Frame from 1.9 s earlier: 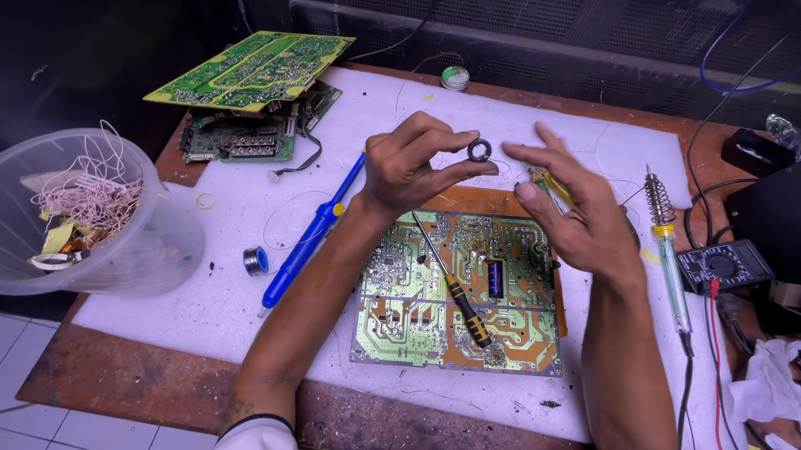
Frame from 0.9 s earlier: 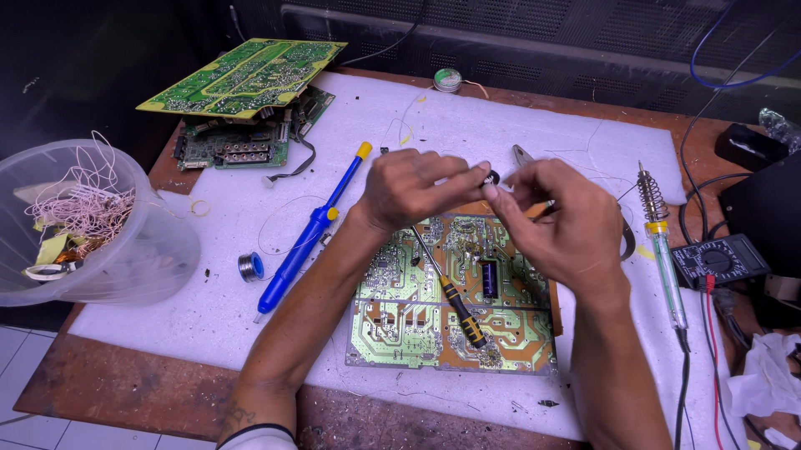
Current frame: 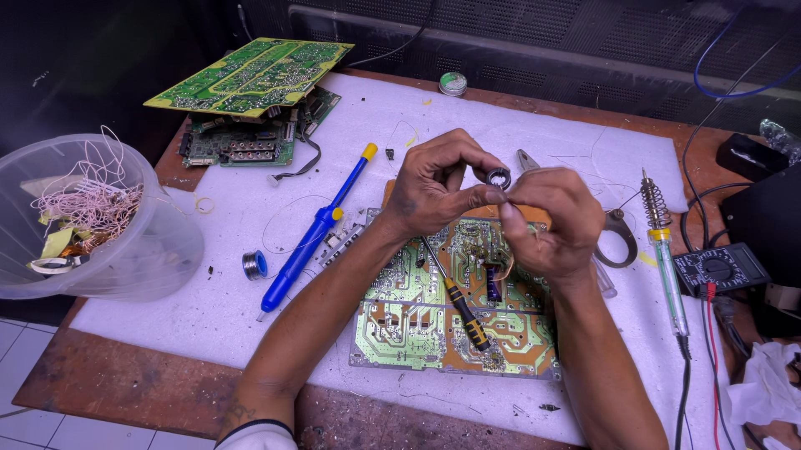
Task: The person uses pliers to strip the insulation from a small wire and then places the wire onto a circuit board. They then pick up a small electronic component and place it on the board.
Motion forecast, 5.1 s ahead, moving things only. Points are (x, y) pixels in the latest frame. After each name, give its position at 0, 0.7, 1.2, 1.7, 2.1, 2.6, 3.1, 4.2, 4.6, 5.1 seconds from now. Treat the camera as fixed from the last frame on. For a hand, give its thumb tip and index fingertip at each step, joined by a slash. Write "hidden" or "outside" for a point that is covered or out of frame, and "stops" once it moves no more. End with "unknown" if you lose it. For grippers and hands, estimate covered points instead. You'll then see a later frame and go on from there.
small black ferrite ring: (498, 179) (394, 110) (334, 147) hidden hidden hidden hidden hidden hidden hidden
copper wire: (486, 244) (689, 220) (711, 136) (622, 117) (608, 117) (584, 115) (546, 113) (595, 143) (526, 132) (412, 178)
left hand: (505, 191)/(498, 161) (404, 123)/(391, 103) (330, 159)/(336, 146) (374, 155)/(365, 132) (420, 171)/(414, 122) (566, 339)/(590, 157) (520, 166)/(479, 190) (589, 232)/(584, 170) (539, 183)/(483, 153) (435, 168)/(416, 151)
right hand: (507, 200)/(511, 200) (766, 194)/(771, 226) (744, 147)/(742, 178) (633, 159)/(621, 135) (572, 192)/(566, 185) (516, 258)/(506, 254) (619, 160)/(620, 135) (573, 231)/(563, 217) (549, 224)/(554, 162) (558, 213)/(549, 179)

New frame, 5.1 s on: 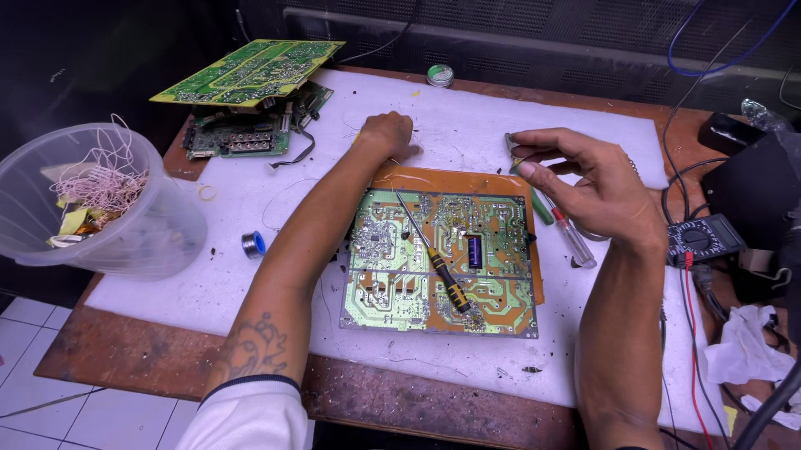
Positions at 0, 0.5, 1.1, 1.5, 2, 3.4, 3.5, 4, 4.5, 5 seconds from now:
copper wire: (403, 162) (410, 90) (409, 46) (420, 99) (475, 194) (479, 200) (477, 202) (462, 217) (470, 211) (361, 152)
left hand: (423, 152)/(406, 137) (405, 92)/(396, 107) (397, 52)/(402, 69) (414, 73)/(415, 108) (433, 111)/(445, 146) (602, 358)/(619, 260) (564, 285)/(560, 171) (452, 186)/(432, 201) (470, 181)/(479, 138) (314, 122)/(376, 170)
right hand: (522, 170)/(515, 140) (461, 158)/(473, 159) (477, 75)/(473, 68) (438, 154)/(428, 142) (456, 257)/(503, 184) (492, 208)/(485, 193) (500, 229)/(489, 198) (494, 232)/(495, 159) (492, 207)/(514, 140) (481, 269)/(468, 199)

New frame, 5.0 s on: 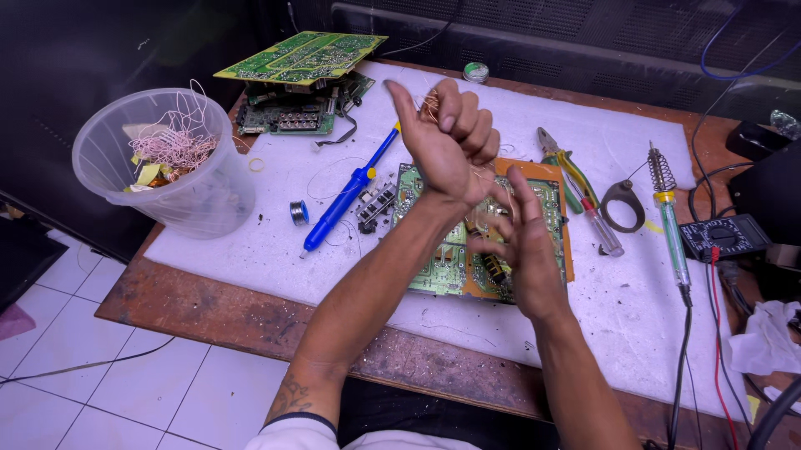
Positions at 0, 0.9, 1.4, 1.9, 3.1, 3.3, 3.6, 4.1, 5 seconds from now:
copper wire: (432, 109) (468, 148) (488, 171) (506, 193) (484, 221) (497, 227) (516, 236) (519, 254) (510, 222)
left hand: (393, 79)/(444, 127) (521, 159)/(550, 169) (455, 114)/(470, 154) (490, 152)/(460, 102) (513, 210)/(492, 209) (515, 222)/(494, 227) (516, 194)/(497, 216) (525, 216)/(498, 228) (498, 183)/(483, 206)
right hand: (534, 220)/(516, 168) (575, 143)/(632, 91) (507, 206)/(529, 155) (525, 188)/(506, 172) (507, 220)/(494, 244) (516, 233)/(514, 269) (514, 255)/(544, 209) (524, 232)/(528, 263) (513, 264)/(514, 222)

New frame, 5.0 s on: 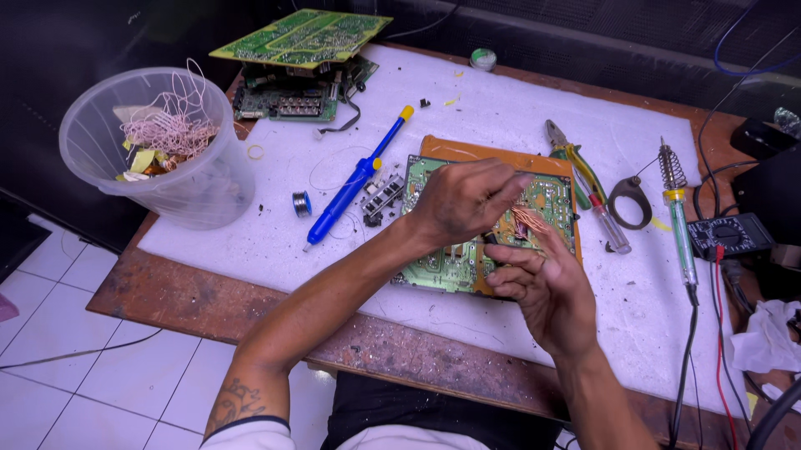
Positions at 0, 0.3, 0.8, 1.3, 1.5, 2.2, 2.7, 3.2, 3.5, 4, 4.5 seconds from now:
copper wire: (527, 220) (523, 208) (518, 257) (506, 235) (496, 228) (176, 158) stops
green and orange power supply circuit board: (483, 231) (483, 231) (483, 231) (483, 231) (483, 231) (483, 231) (483, 227) (509, 207) (497, 214) stops
black and yellow screwdriver: (489, 238) (489, 238) (489, 238) (489, 238) (489, 238) (489, 238) (489, 238) (506, 230) (599, 225) (586, 237) (584, 243)
left hand: (523, 182)/(503, 204) (519, 171)/(501, 208) (513, 239)/(501, 230) (495, 221)/(467, 220) (484, 216)/(470, 213) (182, 107)/(206, 72) (419, 203)/(404, 173) (432, 170)/(435, 130) (430, 168)/(433, 133) (415, 217)/(414, 209) (358, 283)/(376, 274)
right hand: (532, 265)/(532, 220) (505, 242)/(534, 205) (526, 232)/(510, 244) (507, 240)/(508, 234) (506, 239)/(499, 229) (526, 242)/(519, 209) (554, 262)/(577, 235) (531, 263)/(540, 243) (604, 266)/(616, 252) (595, 278)/(619, 264) (389, 332)/(397, 279)

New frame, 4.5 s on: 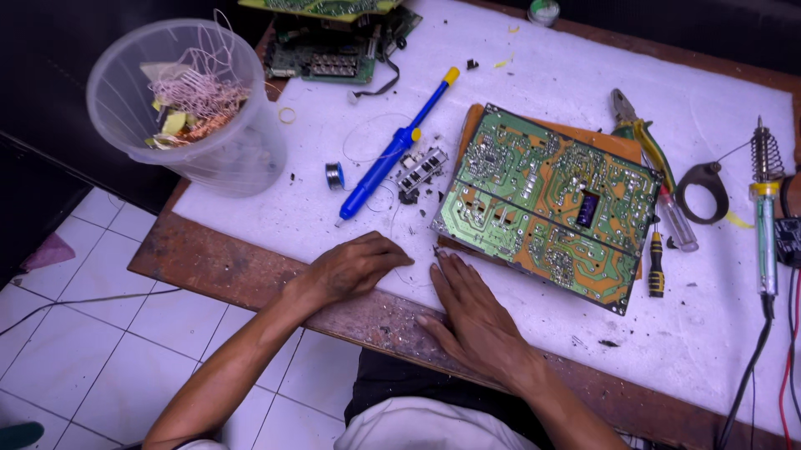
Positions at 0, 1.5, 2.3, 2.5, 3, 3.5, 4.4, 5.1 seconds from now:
bunch of small broken component scraps: (408, 196) hidden (409, 204) (405, 206) (396, 211) (392, 210) (420, 229) (422, 217)
left hand: (393, 266)/(412, 259) (426, 214)/(432, 196) (412, 202)/(423, 163) (419, 202)/(429, 186) (367, 234)/(384, 197) (356, 170)/(369, 158) (432, 258)/(403, 173) (420, 236)/(440, 172)
right hand: (423, 321)/(435, 266) (417, 265)/(426, 230) (426, 261)/(424, 234) (423, 264)/(421, 235) (419, 266)/(411, 253) (380, 248)/(394, 200) (431, 283)/(429, 256) (447, 280)/(441, 258)

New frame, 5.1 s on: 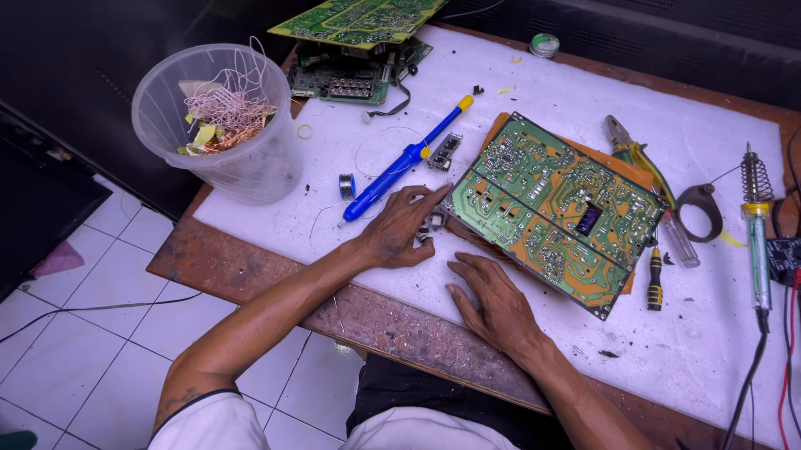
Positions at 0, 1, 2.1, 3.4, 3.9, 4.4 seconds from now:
bunch of small broken component scraps: (429, 226) (425, 232) (534, 316) (513, 317) (503, 310) (590, 286)
left hand: (426, 245)/(447, 184) (435, 245)/(449, 184) (477, 282)/(450, 281) unknown
right hand: (452, 285)/(447, 264) (441, 250)/(439, 237) (535, 323)/(535, 308) (510, 320)/(519, 315) (501, 311)/(507, 306) (578, 293)/(593, 278)

